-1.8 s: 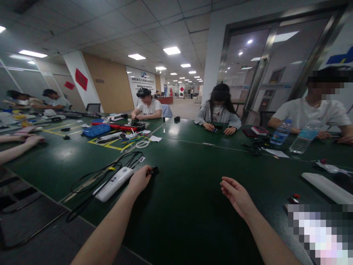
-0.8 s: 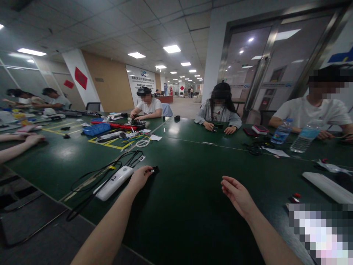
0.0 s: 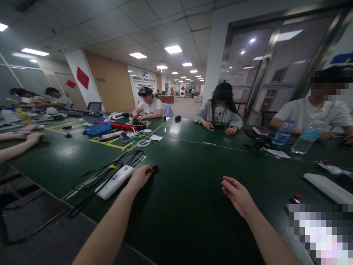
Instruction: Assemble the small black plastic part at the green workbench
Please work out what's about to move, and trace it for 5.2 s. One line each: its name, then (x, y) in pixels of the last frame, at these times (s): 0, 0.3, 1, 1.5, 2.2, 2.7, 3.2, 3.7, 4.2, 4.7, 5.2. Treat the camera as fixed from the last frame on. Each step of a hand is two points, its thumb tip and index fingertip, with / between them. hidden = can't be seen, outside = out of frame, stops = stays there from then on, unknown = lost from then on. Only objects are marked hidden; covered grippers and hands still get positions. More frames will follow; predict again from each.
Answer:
small black plastic part: (155, 169) (155, 169) (151, 170) (181, 176) (208, 187) (211, 189) (210, 187) stops
left hand: (150, 174)/(152, 171) (151, 171)/(151, 168) (151, 173)/(149, 168) (178, 180)/(180, 169) (205, 192)/(207, 178) (206, 193)/(208, 180) (207, 193)/(208, 179) (207, 193)/(209, 180) stops
right hand: (225, 182)/(224, 178) (225, 182)/(224, 178) (226, 182)/(224, 178) (227, 182)/(225, 178) (229, 180)/(225, 179) (217, 196)/(214, 188) (215, 192)/(214, 187) (232, 179)/(231, 177) (233, 179)/(229, 176) stops

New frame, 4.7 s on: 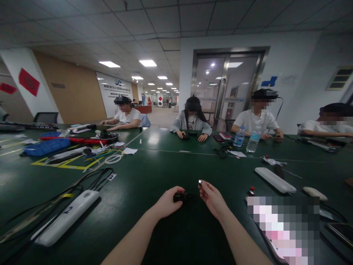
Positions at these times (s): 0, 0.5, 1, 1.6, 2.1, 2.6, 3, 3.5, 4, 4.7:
small black plastic part: (183, 197) (183, 196) (183, 197) (182, 195) (165, 193) (127, 187) (127, 186) (127, 187) (125, 185) (130, 186)
tiny silver metal piece: (200, 182) (199, 184) (190, 189) (186, 193) hidden hidden hidden hidden hidden hidden
left hand: (182, 203)/(186, 192) (183, 202)/(184, 191) (182, 204)/(185, 192) (185, 197)/(187, 195) (163, 196)/(166, 193) (126, 190)/(126, 189) (124, 189)/(125, 188) (124, 190)/(124, 189) (123, 188)/(122, 189) (126, 188)/(127, 189)
right hand: (203, 183)/(200, 181) (202, 184)/(199, 183) (191, 192)/(191, 187) (188, 197)/(186, 191) (200, 184)/(196, 184) stops

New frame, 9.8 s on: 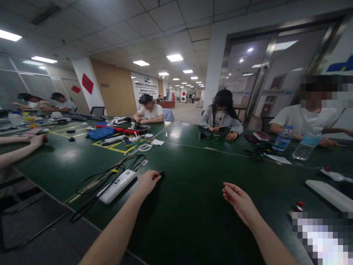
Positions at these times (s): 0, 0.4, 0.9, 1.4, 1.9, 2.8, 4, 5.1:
small black plastic part: (162, 174) (162, 174) (162, 174) (162, 173) (161, 174) (156, 174) (212, 194) (211, 194)
left hand: (159, 177)/(160, 177) (158, 175)/(159, 175) (159, 176)/(159, 175) (158, 176)/(158, 176) (158, 177)/(158, 176) (151, 178)/(154, 167) (213, 202)/(213, 190) (208, 199)/(209, 186)
right hand: (228, 187)/(225, 184) (227, 187)/(224, 184) (227, 187)/(224, 184) (228, 187)/(225, 184) (228, 188)/(224, 184) (228, 187)/(225, 185) (225, 190)/(222, 186) (217, 202)/(211, 192)

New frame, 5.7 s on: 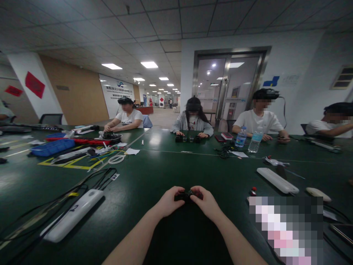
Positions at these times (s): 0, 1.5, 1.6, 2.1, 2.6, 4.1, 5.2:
small black plastic part: (184, 197) (183, 196) (183, 195) (185, 193) (186, 194) (127, 188) (129, 188)
tiny silver metal piece: hidden (203, 181) (199, 182) (188, 191) (188, 193) hidden hidden
left hand: (183, 202)/(185, 190) (181, 201)/(185, 190) (181, 201)/(185, 190) (186, 197)/(187, 191) (187, 195)/(189, 194) (122, 189)/(124, 187) (125, 191)/(125, 191)
right hand: (192, 196)/(190, 191) (206, 183)/(205, 179) (201, 185)/(200, 181) (190, 195)/(188, 192) (190, 197)/(187, 190) (195, 191)/(193, 187) (196, 192)/(193, 188)

